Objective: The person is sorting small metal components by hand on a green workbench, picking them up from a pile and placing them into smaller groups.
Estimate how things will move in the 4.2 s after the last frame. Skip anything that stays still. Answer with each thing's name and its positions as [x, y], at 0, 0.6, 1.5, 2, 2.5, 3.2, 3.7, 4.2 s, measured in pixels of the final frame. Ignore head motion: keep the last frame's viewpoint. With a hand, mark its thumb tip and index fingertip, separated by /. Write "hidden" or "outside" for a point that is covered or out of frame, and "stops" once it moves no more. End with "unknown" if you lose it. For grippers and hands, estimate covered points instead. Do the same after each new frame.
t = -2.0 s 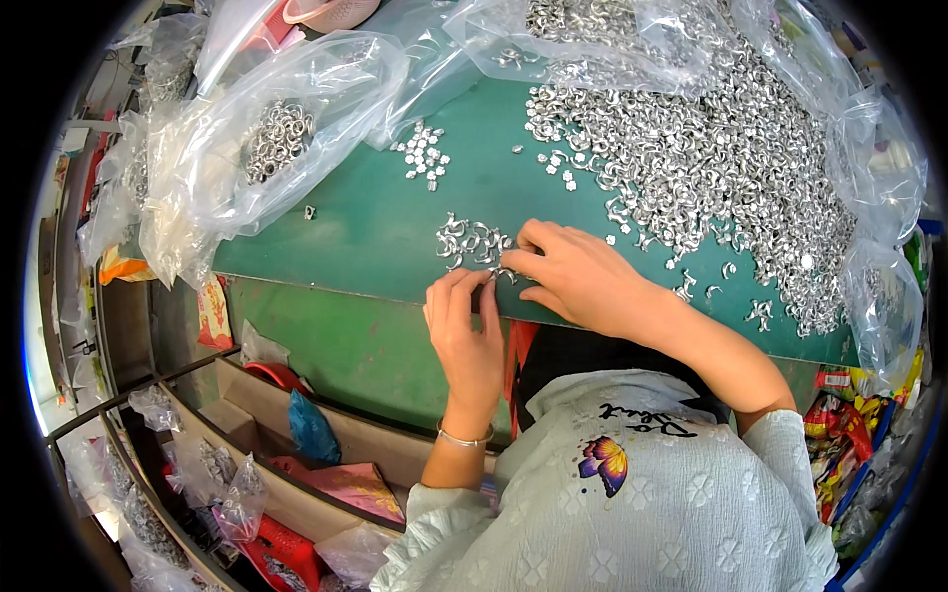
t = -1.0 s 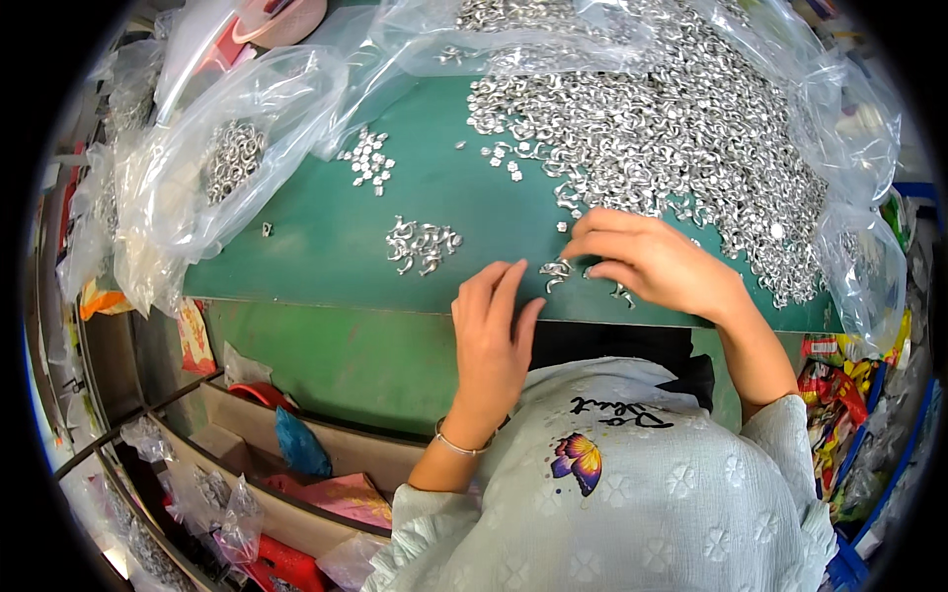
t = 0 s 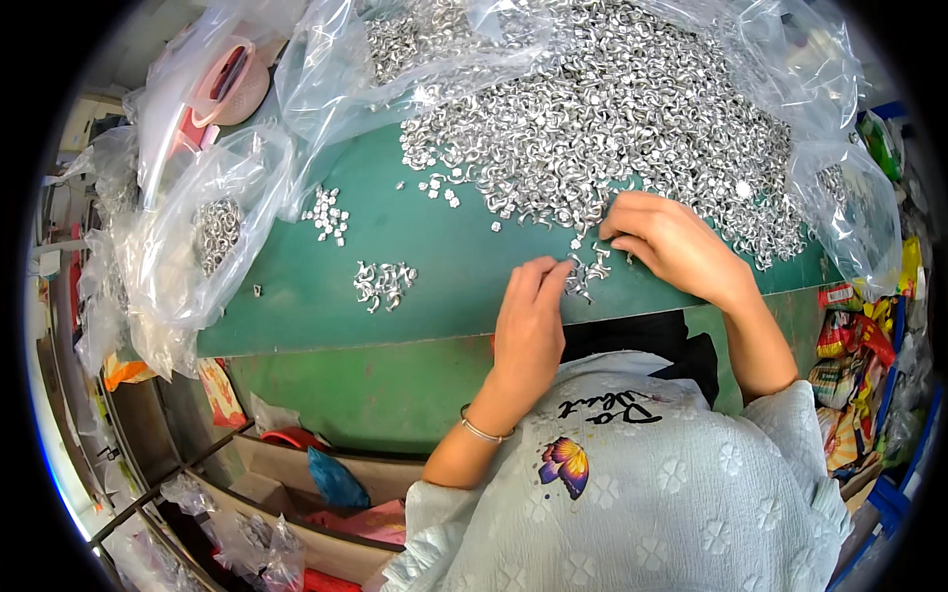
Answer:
bunch of curved silver metal parts: [585, 274] [599, 273] [613, 276] [631, 268] stops
left hand: [553, 290]/[564, 259] [561, 295]/[594, 248] [601, 291]/[602, 257] [613, 284]/[618, 252] [609, 300]/[619, 277] [602, 296]/[607, 255] [617, 297]/[625, 249] [610, 306]/[641, 318]
right hand: [618, 248]/[610, 233] [632, 271]/[632, 257] [616, 300]/[609, 258] [644, 292]/[642, 253] [707, 259]/[709, 246] [685, 199]/[683, 184] [659, 276]/[663, 256] [651, 277]/[650, 252]

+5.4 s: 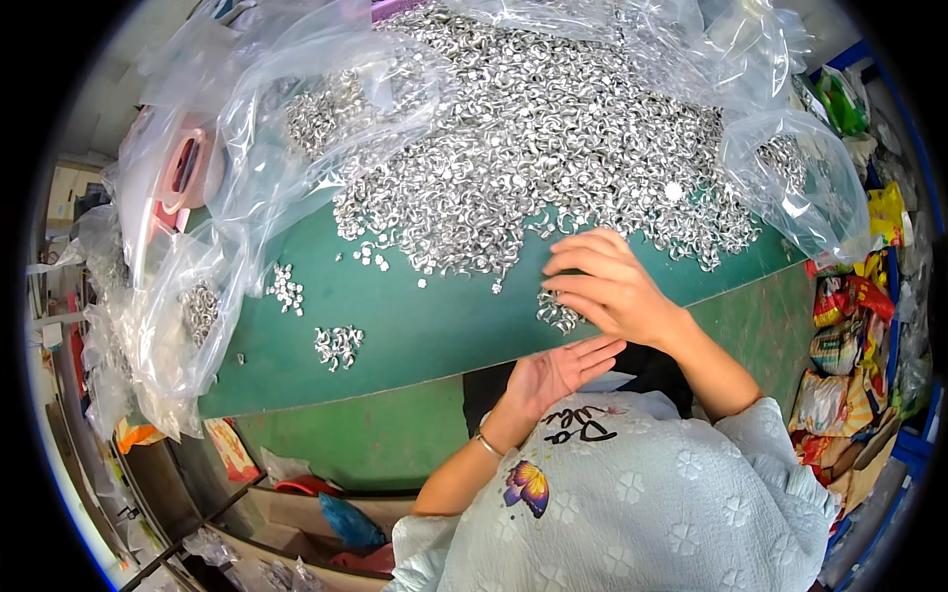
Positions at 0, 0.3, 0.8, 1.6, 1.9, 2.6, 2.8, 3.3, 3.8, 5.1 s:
bunch of curved silver metal parts: [558, 309] [547, 320] [536, 351] [522, 392] [513, 393] [525, 406] [523, 403] [526, 404] [511, 406] [421, 416]
left hand: [554, 320]/[605, 324] [541, 318]/[597, 320] [558, 342]/[595, 335] [525, 366]/[538, 353] [516, 361]/[543, 354] [534, 370]/[565, 364] [532, 367]/[563, 364] [541, 379]/[560, 354] [517, 358]/[533, 391] [398, 387]/[420, 386]
right hand: [562, 294]/[547, 275] [555, 329]/[529, 308] [552, 392]/[535, 374] [525, 253]/[504, 234] [496, 279]/[472, 262] [502, 261]/[495, 251] [479, 270]/[457, 248] [534, 233]/[517, 225] [400, 321]/[370, 305] [396, 387]/[370, 371]

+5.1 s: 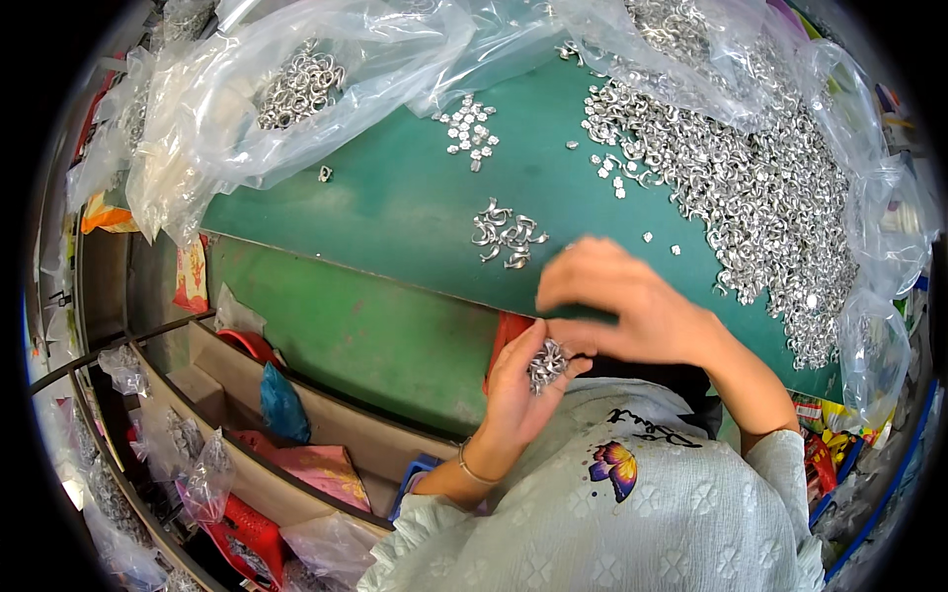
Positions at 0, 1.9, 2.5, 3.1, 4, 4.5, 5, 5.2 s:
bunch of curved silver metal parts: [548, 364] [571, 370] [540, 364] [531, 357] [533, 363] [539, 370] [555, 363] [573, 350]
left hand: [525, 317]/[563, 331] [557, 328]/[598, 325] [516, 324]/[556, 313] [502, 319]/[538, 300] [509, 312]/[541, 334] [521, 317]/[546, 353] [525, 320]/[567, 293] [530, 310]/[588, 270]
right hand: [563, 324]/[549, 290] [558, 267]/[555, 251] [538, 273]/[531, 257] [546, 289]/[545, 275] [552, 240]/[544, 219] [544, 244]/[541, 215] [583, 259]/[580, 236] [663, 277]/[646, 245]

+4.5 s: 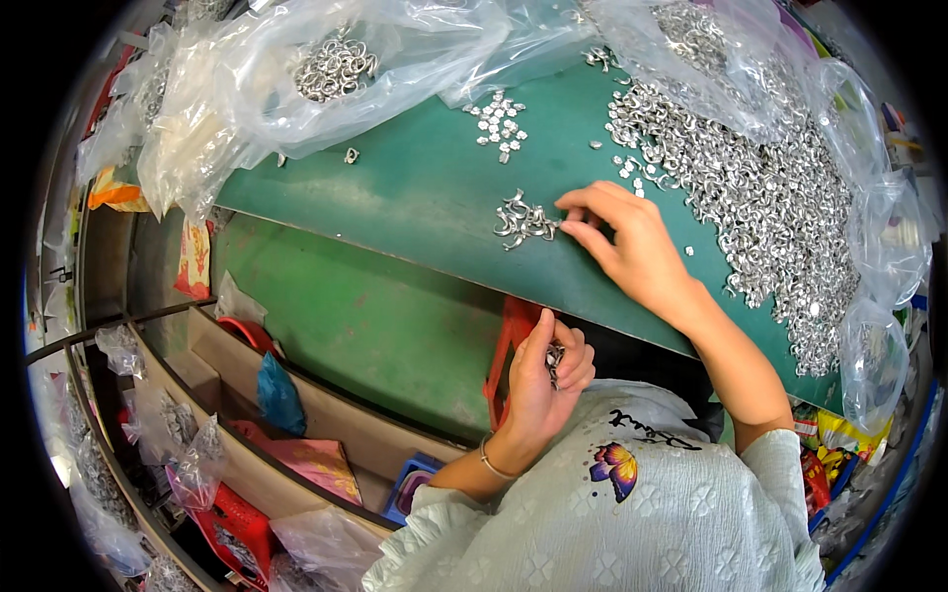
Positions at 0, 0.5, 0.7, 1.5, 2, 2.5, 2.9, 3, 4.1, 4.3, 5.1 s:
bunch of curved silver metal parts: [554, 363] [569, 357] [590, 342] [690, 311] [712, 344] hidden hidden hidden hidden hidden hidden
bunch of curved silver metal parts: [524, 221] [519, 222] [519, 222] [519, 222] [519, 222] [519, 222] [519, 222] [519, 222] [532, 225] [550, 228] [526, 217]
left hand: [538, 309]/[562, 345] [542, 312]/[584, 288] [550, 301]/[608, 265] [703, 323]/[699, 259] [699, 289]/[724, 288] [812, 64]/[795, 69] [812, 180]/[800, 153] [796, 177]/[781, 149] [526, 242]/[521, 202] [550, 238]/[547, 192] [519, 287]/[567, 311]
right hand: [565, 238]/[564, 210] [603, 254]/[601, 232] [681, 273]/[665, 242] [706, 274]/[698, 275] [730, 336]/[730, 331] [789, 321]/[792, 312] [759, 302]/[757, 289] [757, 285]/[753, 270] [701, 282]/[705, 260] [634, 284]/[632, 254] [527, 239]/[518, 194]

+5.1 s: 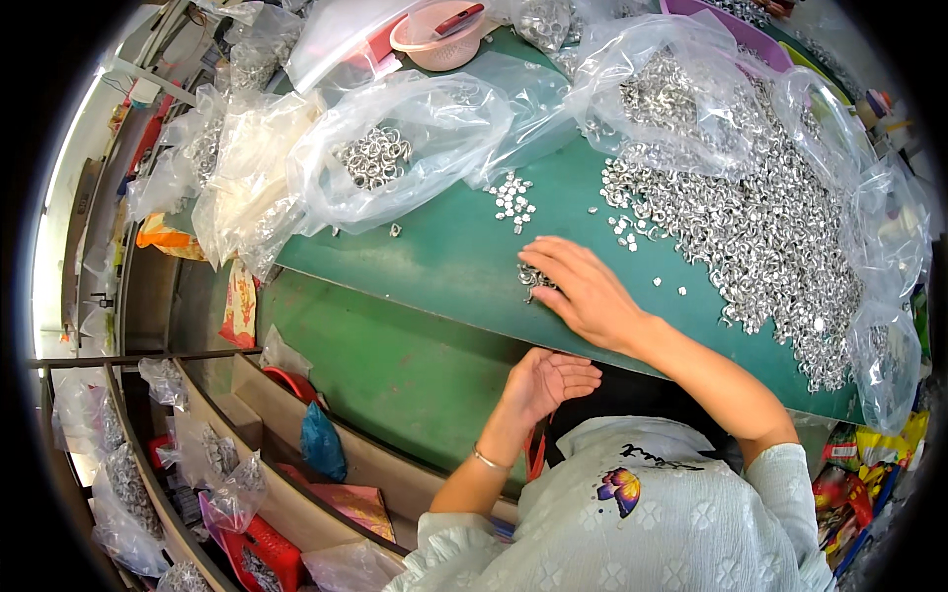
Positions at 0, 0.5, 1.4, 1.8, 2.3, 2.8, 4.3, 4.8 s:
bunch of curved silver metal parts: [535, 277] [523, 349] [584, 389] [592, 389] stops
bunch of flat silver metal pieces: [622, 231] [622, 231] [605, 214] [581, 222] [551, 233] stops
left hand: [541, 339]/[584, 357] [522, 338]/[551, 342] [590, 365]/[609, 374] stops
right hand: [541, 296]/[531, 259] [543, 407]/[520, 372] [570, 284]/[599, 227] [552, 271]/[563, 219] [591, 236]/[596, 198] [575, 276]/[574, 222] [677, 212]/[674, 195] [657, 225]/[653, 200]

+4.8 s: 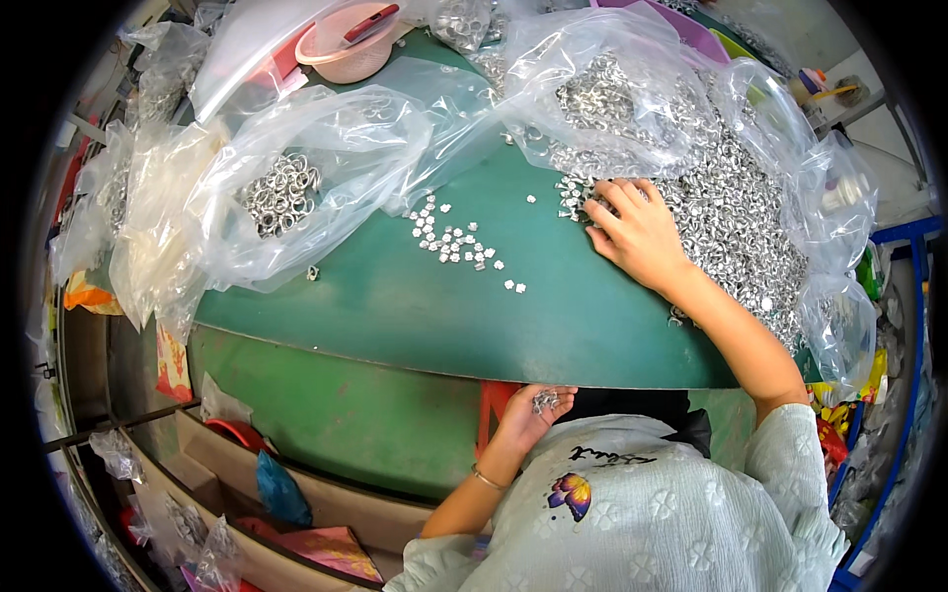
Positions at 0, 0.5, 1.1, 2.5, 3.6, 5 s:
bunch of curved silver metal parts: [545, 401] [545, 411] [578, 334] [535, 80] [513, 95] hidden
left hand: [544, 380]/[563, 383] [546, 391]/[563, 387] [575, 299]/[601, 281] [530, 64]/[528, 52] [514, 68]/[506, 62] [514, 68]/[508, 61]
right hand: [594, 229]/[588, 204] [673, 225]/[672, 205] [689, 287]/[687, 274] [687, 315]/[687, 308] stops

